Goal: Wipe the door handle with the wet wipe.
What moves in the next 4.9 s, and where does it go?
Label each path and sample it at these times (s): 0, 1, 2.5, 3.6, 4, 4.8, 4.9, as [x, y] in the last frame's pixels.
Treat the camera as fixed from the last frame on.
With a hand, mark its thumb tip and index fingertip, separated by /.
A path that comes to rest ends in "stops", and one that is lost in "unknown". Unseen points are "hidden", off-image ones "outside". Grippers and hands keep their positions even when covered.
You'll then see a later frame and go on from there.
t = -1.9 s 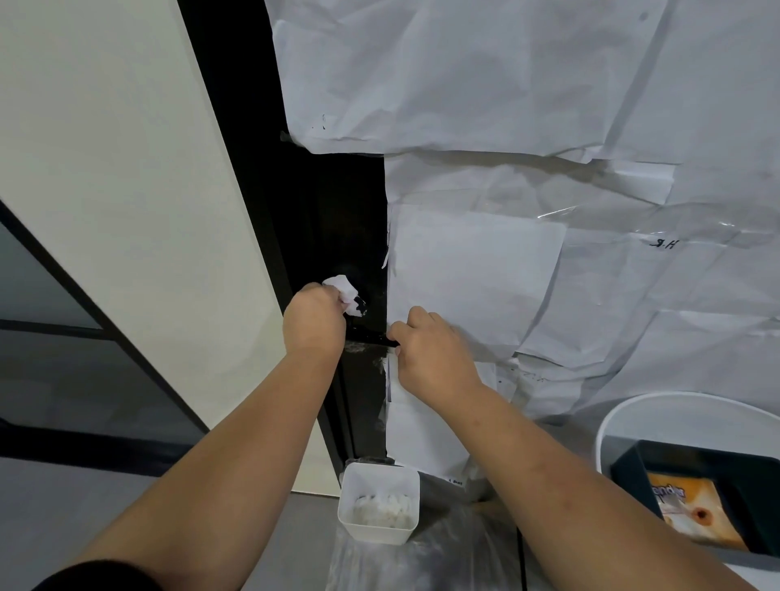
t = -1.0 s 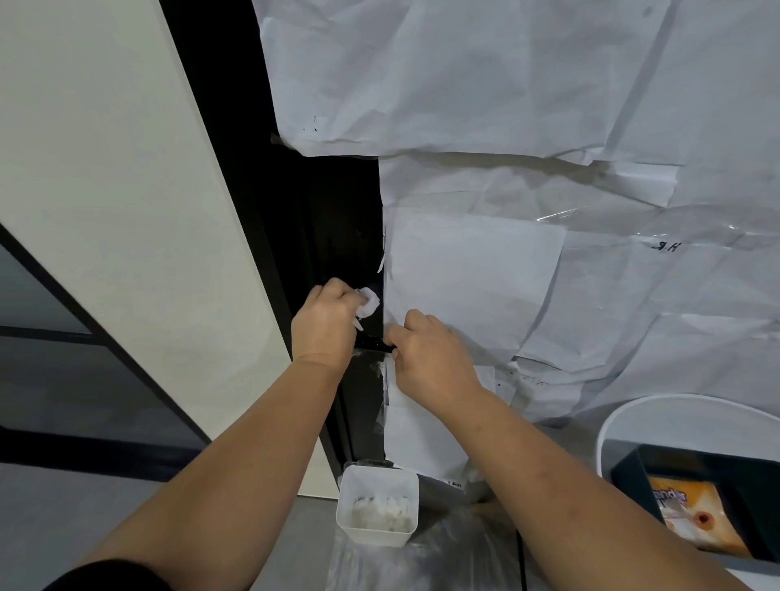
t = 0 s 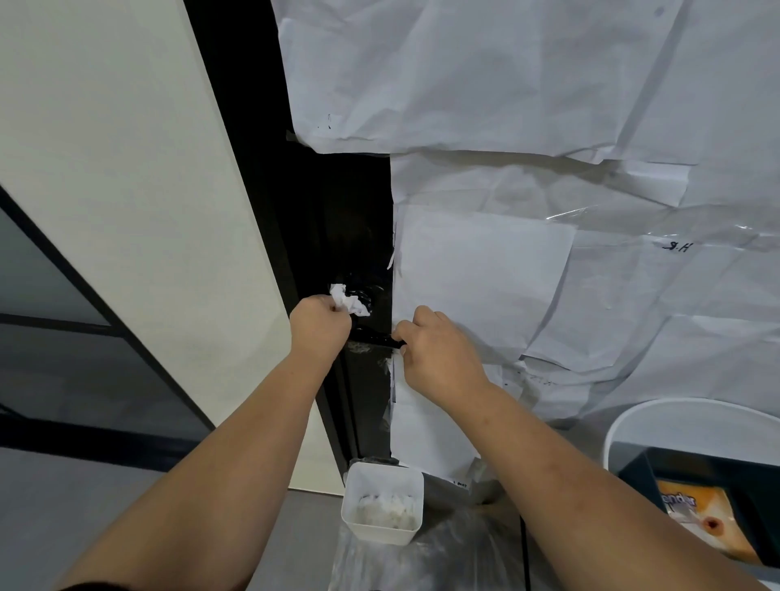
crumpled white wet wipe: [347, 301] [347, 304] [364, 299] [345, 291] [358, 301] [345, 303] [343, 294]
left hand: [336, 302]/[337, 324] [344, 312]/[352, 316] [341, 327]/[343, 319] [329, 290]/[333, 314] [348, 298]/[343, 313] [333, 309]/[327, 291] [332, 299]/[328, 284]

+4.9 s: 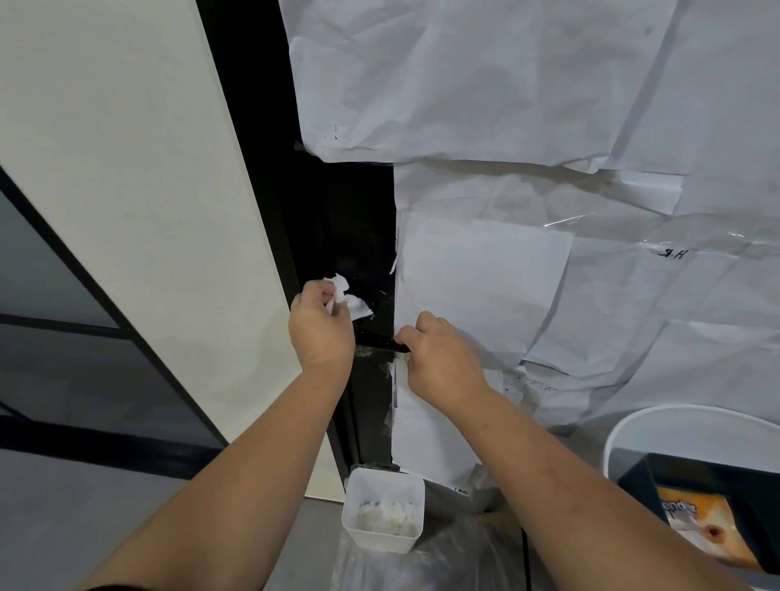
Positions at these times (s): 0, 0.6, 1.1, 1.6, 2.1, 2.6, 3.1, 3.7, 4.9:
crumpled white wet wipe: [346, 299] [362, 298] [351, 297] [360, 301] [359, 300] [364, 231] [365, 273] [381, 271] [351, 292]
left hand: [336, 303]/[332, 289] [342, 296]/[350, 282] [331, 292]/[333, 282] [351, 298]/[348, 306] [332, 319]/[351, 302] [344, 233]/[353, 227] [350, 275]/[358, 273] [364, 275]/[369, 275] [338, 292]/[341, 289]

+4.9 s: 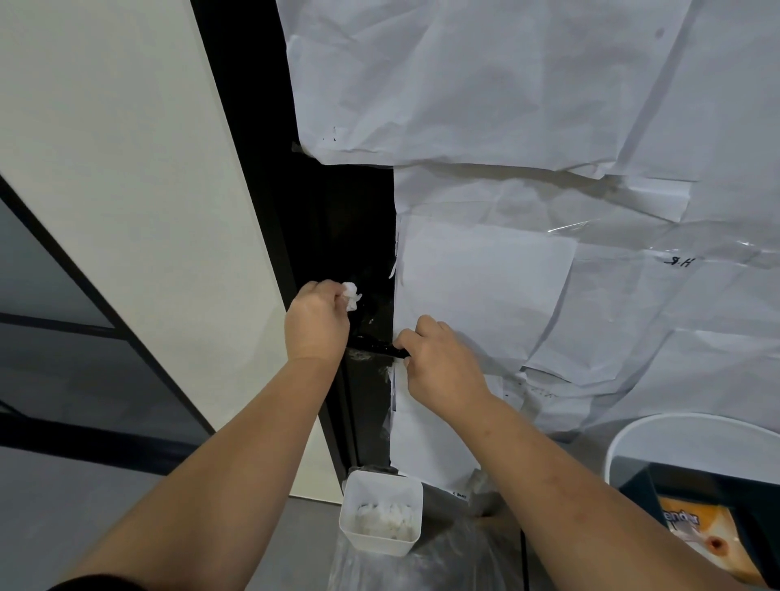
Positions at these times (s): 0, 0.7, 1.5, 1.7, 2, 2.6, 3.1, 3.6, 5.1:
crumpled white wet wipe: [350, 296] [338, 314] [343, 316] [342, 313] [343, 316] [347, 313] [355, 323] [336, 317] [365, 322]
left hand: [337, 296]/[339, 292] [337, 317]/[337, 323] [344, 317]/[345, 318] [352, 317]/[350, 321] [356, 317]/[358, 323] [355, 312]/[348, 314] [354, 319]/[360, 322] [323, 316]/[333, 314] [305, 291]/[280, 264]
right hand: [417, 361]/[401, 347] [412, 355]/[397, 342] [410, 356]/[397, 343] [409, 357]/[397, 343] [408, 356]/[398, 343] [408, 357]/[398, 343] [413, 358]/[399, 345] [398, 328]/[389, 329] [362, 326]/[373, 353]

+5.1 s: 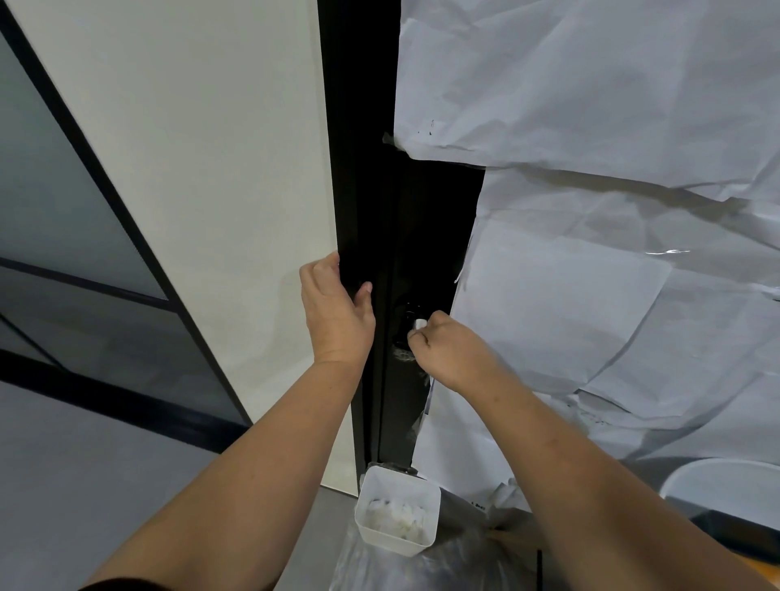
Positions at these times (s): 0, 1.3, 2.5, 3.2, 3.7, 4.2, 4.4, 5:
crumpled white wet wipe: [420, 324] [426, 314] [394, 369] [426, 324] [422, 327] [440, 322] [424, 335] [392, 328]
left hand: [364, 285]/[343, 256] [363, 286]/[343, 256] [369, 288]/[351, 257] [366, 291]/[353, 266] [368, 288]/[371, 265] [367, 288]/[358, 266] [366, 290]/[356, 265] [374, 291]/[365, 270]
right hand: [418, 328]/[424, 357] [426, 325]/[420, 324] [404, 378]/[397, 371] [409, 368]/[416, 328] [412, 365]/[414, 328] [413, 369]/[427, 326] [402, 379]/[406, 339] [388, 374]/[388, 329]

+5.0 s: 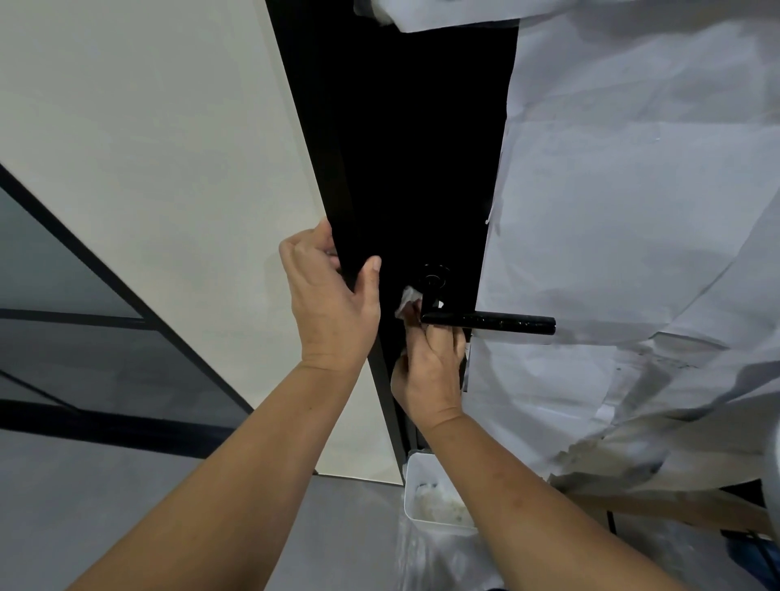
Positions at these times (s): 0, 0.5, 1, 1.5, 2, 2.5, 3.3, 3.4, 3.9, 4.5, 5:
crumpled white wet wipe: [411, 301] [385, 273] [381, 248] [379, 245] [386, 280] [383, 288] [382, 283] [378, 252] [398, 197] [397, 230] [411, 192]
left hand: [381, 255]/[365, 226] [304, 238]/[331, 222] [303, 236]/[338, 207] [299, 239]/[332, 213] [338, 242]/[337, 230] [337, 238]/[330, 228] [338, 238]/[330, 227] [338, 238]/[333, 230] [340, 241]/[332, 233] [339, 241]/[332, 234] [356, 239]/[335, 229]
right hand: [416, 357]/[407, 302] [371, 355]/[376, 277] [378, 333]/[372, 257] [377, 342]/[368, 256] [381, 363]/[375, 279] [384, 369]/[378, 283] [375, 357]/[378, 280] [376, 342]/[374, 256] [398, 285]/[403, 202] [401, 299]/[396, 226] [423, 259]/[413, 202]

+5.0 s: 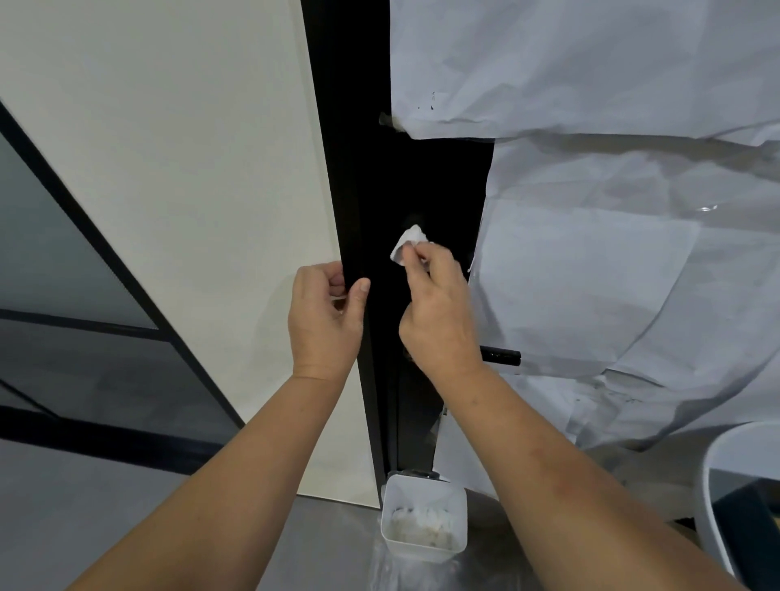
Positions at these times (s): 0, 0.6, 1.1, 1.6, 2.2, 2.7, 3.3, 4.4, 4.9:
crumpled white wet wipe: [409, 242] [415, 281] [445, 273] [387, 380] [404, 329] [443, 333] [407, 334] [435, 304] [427, 303]
left hand: [363, 277]/[347, 268] [367, 282]/[346, 272] [371, 284]/[349, 272] [371, 287]/[347, 277] [374, 289]/[351, 280] [374, 289]/[353, 280] [372, 289]/[350, 282] [373, 289]/[350, 279] [377, 307]/[386, 280]
right hand: [416, 296]/[411, 250] [423, 323]/[415, 289] [449, 316]/[443, 283] [408, 396]/[388, 383] [409, 378]/[402, 340] [432, 383]/[426, 340] [414, 387]/[405, 350] [440, 350]/[426, 321] [431, 322]/[416, 308]

